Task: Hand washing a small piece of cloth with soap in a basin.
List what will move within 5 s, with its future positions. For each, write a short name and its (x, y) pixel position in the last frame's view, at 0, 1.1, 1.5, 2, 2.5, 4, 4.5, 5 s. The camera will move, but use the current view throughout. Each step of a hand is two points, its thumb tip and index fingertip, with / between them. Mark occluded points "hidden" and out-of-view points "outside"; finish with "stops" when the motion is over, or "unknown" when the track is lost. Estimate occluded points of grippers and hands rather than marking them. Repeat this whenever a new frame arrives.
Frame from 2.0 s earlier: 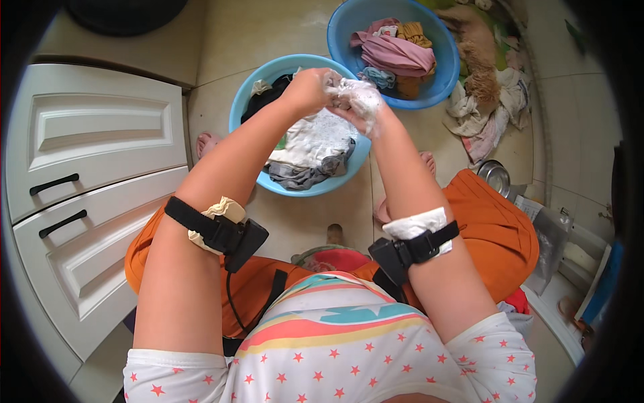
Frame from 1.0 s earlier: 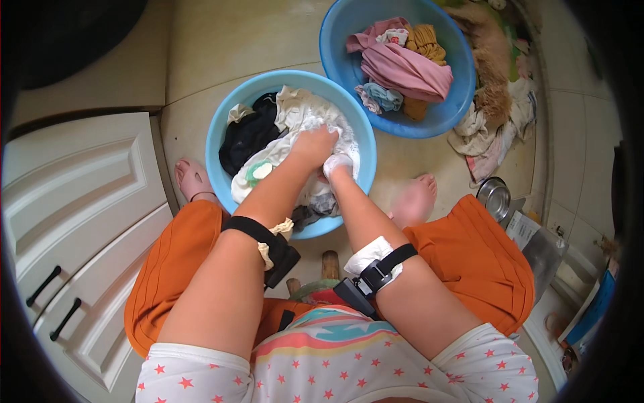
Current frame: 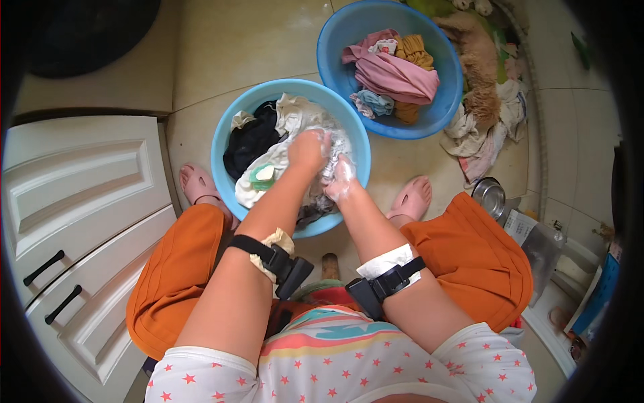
small gray-white patterned cloth: (333, 156) (333, 162) (336, 157) (344, 161) (326, 148) (333, 158) (316, 158) (311, 175)
left hand: (328, 136)/(320, 145) (326, 141)/(318, 153) (329, 158)/(325, 154) (343, 159)/(337, 171) (316, 136)/(311, 140) (319, 154)/(321, 151) (313, 163)/(317, 150) (303, 163)/(299, 153)
right hand: (334, 147)/(319, 148) (328, 140)/(309, 145) (329, 157)/(336, 156) (334, 142)/(319, 147) (330, 148)/(328, 147) (330, 158)/(336, 156) (301, 157)/(306, 144) (307, 159)/(297, 154)

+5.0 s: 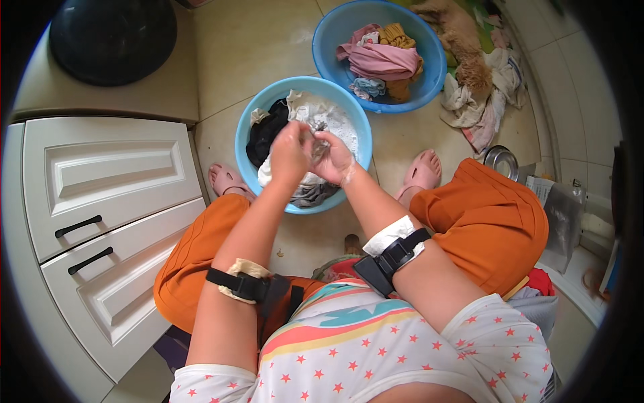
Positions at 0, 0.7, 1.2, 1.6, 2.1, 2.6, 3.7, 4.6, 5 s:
small gray-white patterned cloth: (318, 150) (323, 153) (317, 144) (325, 148) (322, 150) (319, 146) (373, 95) stops
white printed shirt: (324, 123) (324, 123) (324, 123) (324, 123) (324, 123) (324, 123) (324, 123) (308, 142) (299, 152)
green and white soap bar: (278, 160) (278, 160) (278, 160) (278, 160) (278, 160) (278, 160) (278, 160) (277, 159) (258, 154)
left hand: (309, 139)/(305, 131) (320, 158)/(324, 142) (318, 153)/(316, 145) (313, 157)/(321, 134) (313, 151)/(315, 138) (312, 152)/(310, 134) (302, 114)/(295, 100) (284, 165)/(280, 152) (269, 157)/(266, 146)
right hand: (313, 136)/(304, 135) (316, 170)/(320, 166) (323, 145)/(320, 142) (313, 162)/(317, 159) (322, 154)/(326, 152) (321, 151)/(320, 137) (335, 118)/(336, 108) (321, 163)/(321, 155) (329, 130)/(331, 126)

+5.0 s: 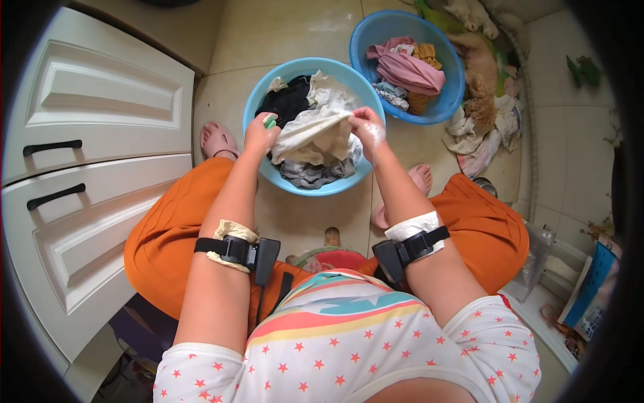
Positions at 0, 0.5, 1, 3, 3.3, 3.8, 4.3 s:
white printed shirt: (317, 131) (336, 105) (327, 119) (335, 113) (328, 101) (323, 109) (326, 107)
green and white soap bar: (270, 122) (277, 121) (279, 127) (295, 121) (302, 113) (268, 104) (281, 118)
left hand: (277, 129)/(276, 117) (284, 127)/(283, 115) (285, 134)/(283, 122) (302, 131)/(302, 120) (317, 123)/(313, 111) (284, 104)/(284, 101) (291, 116)/(289, 115)
right hand: (348, 119)/(350, 116) (383, 88)/(371, 79) (335, 129)/(339, 118) (345, 88)/(340, 92) (350, 53)/(336, 57) (342, 87)/(346, 82) (346, 110)/(353, 103)

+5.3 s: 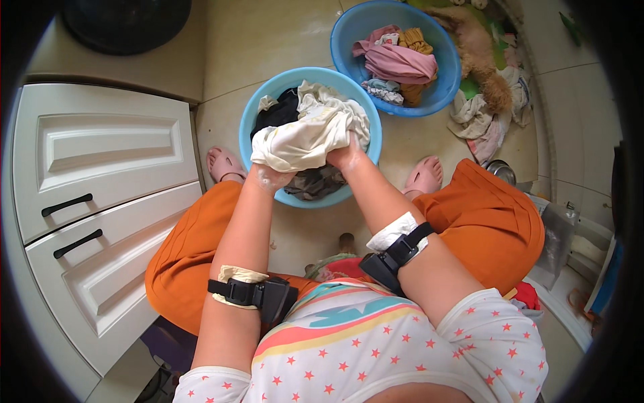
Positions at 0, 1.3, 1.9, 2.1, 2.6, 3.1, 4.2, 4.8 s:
white printed shirt: (312, 133) (292, 134) (315, 140) (317, 141) (331, 132) (332, 129) (321, 143) (323, 123)
green and white soap bar: hidden hidden hidden hidden (297, 138) (322, 136) (273, 133) (273, 133)
left hand: (272, 133)/(291, 127) (259, 132)/(279, 124) (290, 147)/(314, 141) (287, 154)/(303, 151) (309, 136)/(300, 125) (335, 135)/(325, 121) (281, 124)/(306, 125) (306, 141)/(289, 125)
right hand: (327, 115)/(307, 109) (333, 142)/(333, 131) (336, 111)/(310, 111) (336, 111)/(309, 105) (338, 107)/(314, 105) (343, 116)/(318, 113) (309, 114)/(288, 120) (318, 93)/(304, 104)

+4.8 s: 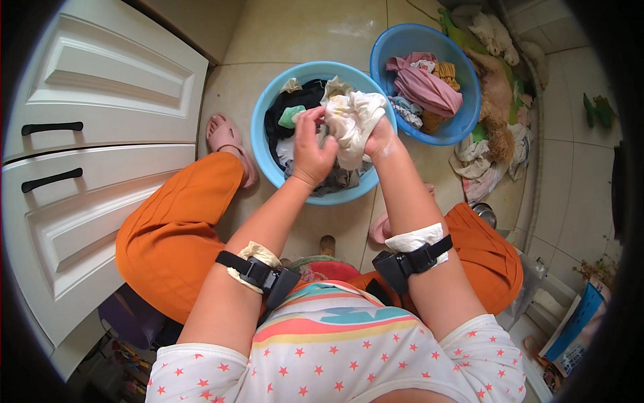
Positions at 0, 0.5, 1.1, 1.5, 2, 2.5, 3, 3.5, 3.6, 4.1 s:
white printed shirt: (352, 123) (345, 125) (346, 133) (345, 140) (355, 134) (366, 133) stops
green and white soap bar: (292, 117) (292, 117) (292, 117) (292, 117) (292, 117) (288, 118) (294, 112) (281, 127) stops
left hand: (330, 135)/(319, 113) (331, 134)/(334, 122) (375, 149)/(366, 141) (304, 120)/(327, 131) (330, 131)/(327, 118) (295, 130)/(300, 104) (293, 123)/(305, 108) (290, 132)/(297, 119) (292, 130)/(297, 119) (290, 134)/(284, 120)
right hand: (357, 92)/(341, 98) (350, 109)/(344, 111) (347, 132)/(337, 127) (353, 121)/(341, 115) (350, 118)/(350, 109) (353, 124)/(357, 122) (352, 127)/(356, 123) (351, 128)/(355, 122) (350, 127)/(354, 122) (344, 129)/(349, 122)

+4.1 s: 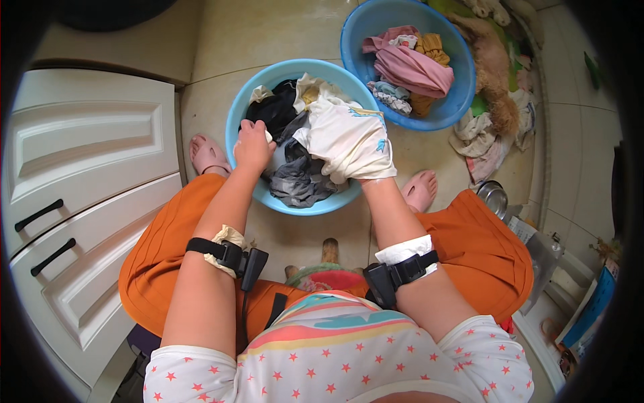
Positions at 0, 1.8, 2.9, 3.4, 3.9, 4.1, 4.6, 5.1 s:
white printed shirt: (347, 136) (357, 151) hidden (338, 173) (343, 181) (328, 179) (333, 175) (315, 164)
green and white soap bar: (266, 138) (349, 180) (308, 161) (314, 165) (315, 169) (281, 164) (288, 172) (229, 159)
left hand: (271, 142)/(263, 129) (361, 183)/(372, 161) (337, 167)/(323, 129) (335, 176)/(321, 137) (335, 170)/(320, 133) (290, 140)/(278, 127) (322, 168)/(306, 145) (190, 126)/(218, 124)
right hand: (322, 133)/(326, 122) (371, 142)/(374, 122) unknown

